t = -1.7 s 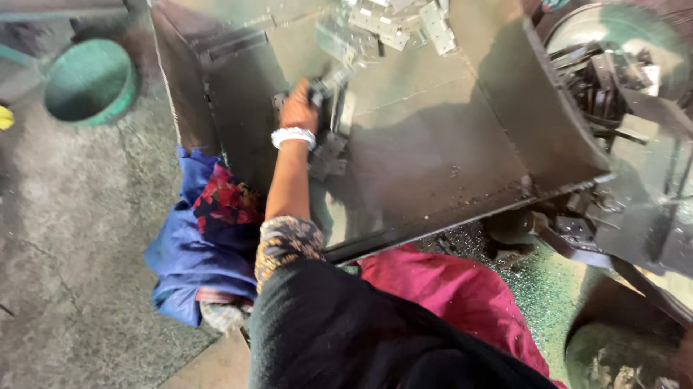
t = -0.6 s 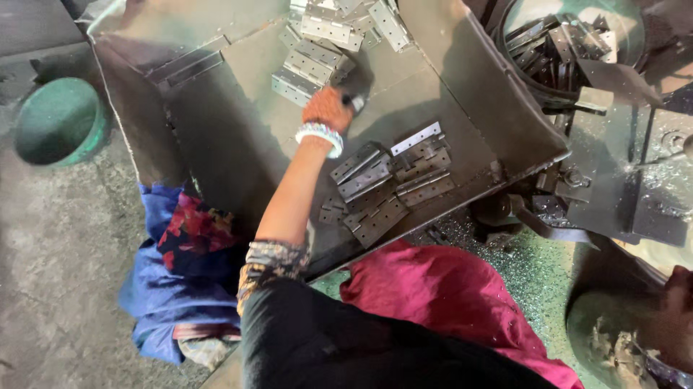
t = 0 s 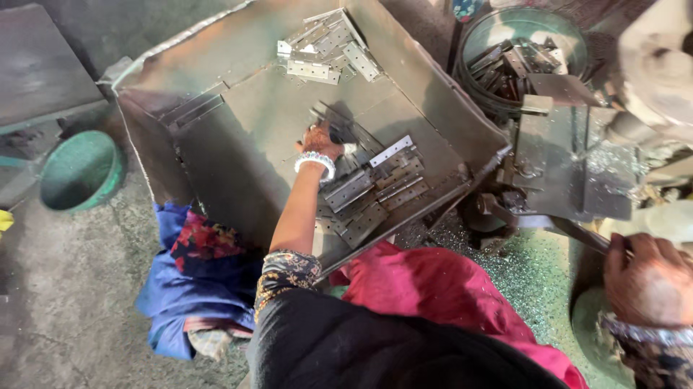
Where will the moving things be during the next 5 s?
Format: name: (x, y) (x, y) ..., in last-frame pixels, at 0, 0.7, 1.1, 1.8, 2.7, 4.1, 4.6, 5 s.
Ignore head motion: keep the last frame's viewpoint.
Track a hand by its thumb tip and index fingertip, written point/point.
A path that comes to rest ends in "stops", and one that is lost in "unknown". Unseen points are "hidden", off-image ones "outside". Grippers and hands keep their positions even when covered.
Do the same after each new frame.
bent metal lever handle: (568, 228) (553, 248) (553, 254) (553, 257) (540, 267) (544, 264) (539, 266) (554, 246)
steel hinges with holes: hidden (356, 174) (359, 177) (494, 138) (525, 162) (538, 126) (536, 124) (541, 202)
left hand: (354, 148)/(328, 121) (347, 162)/(333, 155) (347, 170)/(347, 153) (481, 164)/(497, 152) (542, 189)/(532, 176) (537, 161)/(536, 146) (539, 156)/(537, 143) (537, 210)/(540, 194)
right hand: (621, 246)/(632, 260) (564, 290)/(586, 279) (560, 291)/(582, 275) (547, 289)/(574, 269) (542, 281)/(557, 289) (544, 281)/(559, 290) (536, 286)/(547, 292) (562, 271)/(578, 263)

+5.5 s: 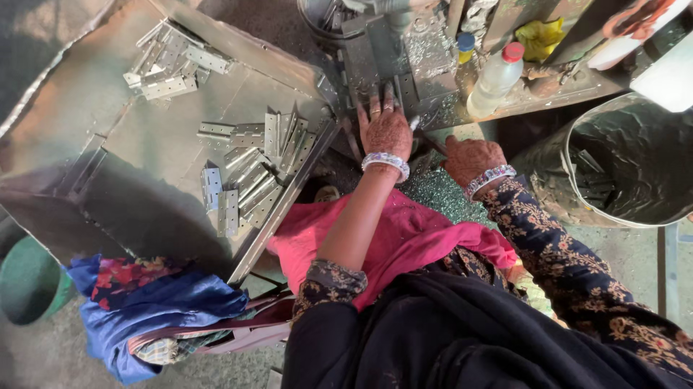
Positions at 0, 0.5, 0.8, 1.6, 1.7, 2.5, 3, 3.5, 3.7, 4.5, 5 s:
bent metal lever handle: (433, 144) (436, 162) (437, 164) (440, 161) (441, 161) (449, 119) (449, 119) (449, 119) (449, 119) (428, 126) (440, 160)
steel hinges with holes: (392, 95) (384, 76) (382, 65) (381, 44) (373, 49) hidden hidden hidden hidden hidden hidden
steel hinges with holes: hidden hidden hidden hidden hidden hidden (276, 134) (267, 137) (328, 148) (396, 87) (390, 74)
left hand: (406, 111)/(397, 104) (402, 97)/(397, 89) (407, 88)/(400, 80) (392, 73)/(390, 62) (390, 74)/(388, 60) (353, 164)/(346, 140) (286, 158)/(275, 147) (273, 150)/(245, 147) (320, 168)/(311, 151) (406, 109)/(398, 105) (410, 97)/(398, 90)
right hand: (444, 159)/(457, 147) (443, 175)/(462, 173) (444, 177)/(461, 174) (446, 180)/(462, 181) (446, 180)/(462, 181) (488, 90)/(484, 101) (476, 68)/(478, 74) (485, 147)/(489, 143) (361, 173)/(358, 155) (442, 129)/(453, 125) (445, 177)/(464, 173)

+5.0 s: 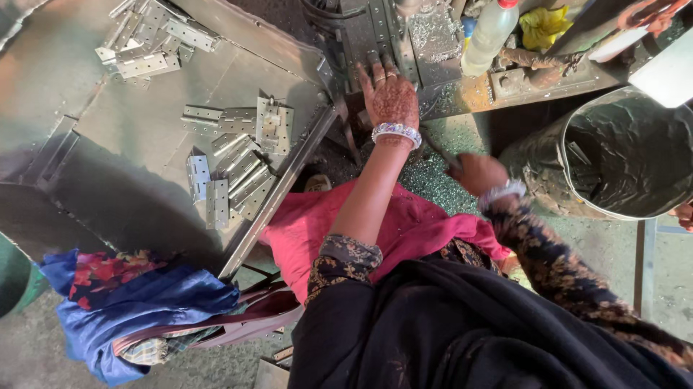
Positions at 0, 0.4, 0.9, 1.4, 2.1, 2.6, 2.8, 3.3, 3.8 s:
bent metal lever handle: (437, 150) (436, 135) (440, 157) (439, 156) (441, 141) (440, 156) (439, 138) (439, 150) (442, 157)
steel hinges with holes: (390, 59) (388, 50) (385, 42) (379, 30) (401, 56) (389, 57) (389, 49) (382, 33) (381, 28)
left hand: (410, 84)/(397, 77) (401, 79)/(394, 71) (398, 72)/(392, 60) (393, 60)/(390, 53) (416, 82)/(408, 82) (410, 81)/(395, 69) (404, 79)/(396, 72) (397, 68)/(391, 53) (399, 63)/(392, 46)
right hand: (442, 168)/(460, 164) (443, 161)/(462, 161) (442, 166)/(460, 169) (439, 172)/(457, 174) (437, 150)/(455, 141) (442, 172)/(458, 172) (446, 163)/(464, 164) (443, 166)/(461, 166) (445, 171)/(462, 170)

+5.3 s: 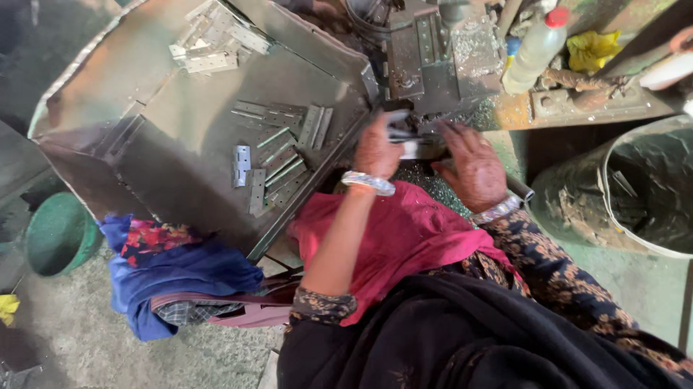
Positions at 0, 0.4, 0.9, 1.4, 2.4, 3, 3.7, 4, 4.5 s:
bent metal lever handle: (511, 184) (511, 184) (511, 184) (511, 184) (472, 152) (471, 163) (471, 166) (473, 153) (472, 170)
steel hinge with holes: (409, 138) (432, 158) (491, 136) (490, 134) (430, 87) (425, 76) (430, 60) (427, 50) (429, 41)
left hand: (402, 145)/(395, 116) (432, 156)/(427, 143) (432, 69)/(431, 54) (434, 117)/(428, 106) (449, 111)/(445, 81) (448, 100)/(440, 92) (445, 87)/(442, 78) (436, 83)/(434, 75) (438, 72)/(435, 62)
right hand: (437, 167)/(444, 126) (437, 167)/(436, 144) (500, 144)/(503, 126) (505, 144)/(507, 127) (477, 170)/(493, 154) (474, 180)/(491, 182) (473, 177)/(486, 182) (477, 179)/(491, 188) (474, 184)/(487, 190)

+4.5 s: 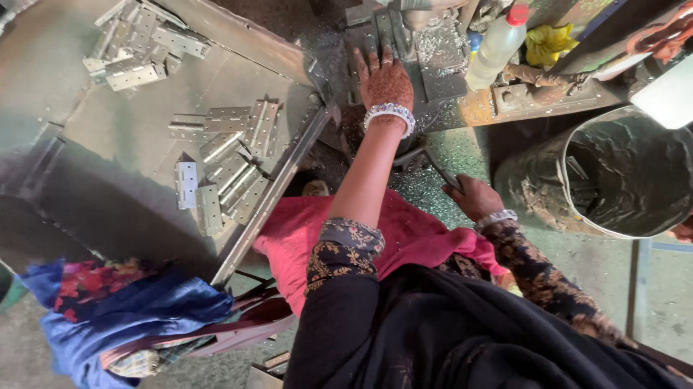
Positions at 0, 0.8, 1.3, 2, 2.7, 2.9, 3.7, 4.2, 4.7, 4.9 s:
bent metal lever handle: (441, 171) (442, 154) (434, 146) (439, 165) (439, 169) (440, 153) (443, 153) (435, 146) stops
steel hinge with holes: (388, 38) (402, 62) (395, 75) (394, 71) (390, 60) (387, 47) (392, 59) hidden hidden hidden
left hand: (399, 70)/(395, 60) (418, 88)/(410, 83) (421, 101)/(401, 93) (416, 95)/(402, 87) (409, 83)/(400, 74) (402, 83)/(397, 81) (419, 95)/(401, 75) (305, 113)/(288, 94) (273, 133)/(266, 129) (261, 132)/(252, 133)
right hand: (443, 182)/(455, 186) (441, 163)/(456, 150) (437, 164)/(460, 156) (440, 176)/(458, 178) (441, 178)/(457, 179) (443, 179)/(461, 180) (452, 164)/(470, 157) (447, 153)/(466, 145) (450, 161)/(466, 152) (430, 162)/(441, 141)

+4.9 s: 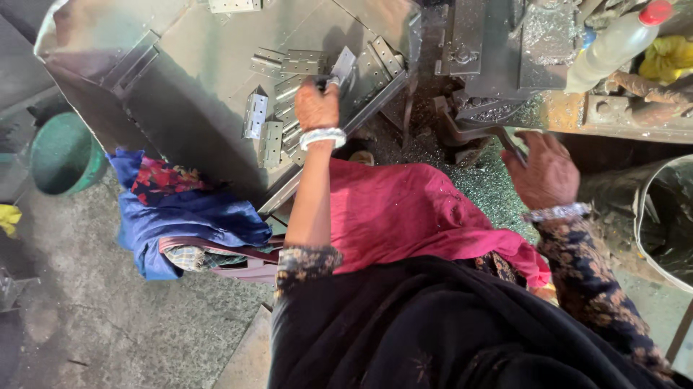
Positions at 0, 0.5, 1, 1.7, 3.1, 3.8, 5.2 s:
bent metal lever handle: (507, 142) (507, 147) (507, 152) (501, 164) (505, 160) (506, 149) (511, 147)
steel hinges with holes: (339, 68) (469, 124) (485, 69) (484, 55) (482, 21) (480, 53) (495, 51)
left hand: (335, 85)/(326, 84) (457, 132)/(460, 118) (506, 95)/(487, 83) (491, 90)/(484, 77) (503, 57)/(495, 34) (498, 83)/(483, 53) (502, 83)/(487, 73)
right hand: (497, 154)/(516, 136) (488, 123)/(495, 109) (504, 173)/(526, 170) (499, 183)/(518, 188) (505, 181)/(523, 185) (501, 167)/(524, 166) (504, 169)/(527, 170)

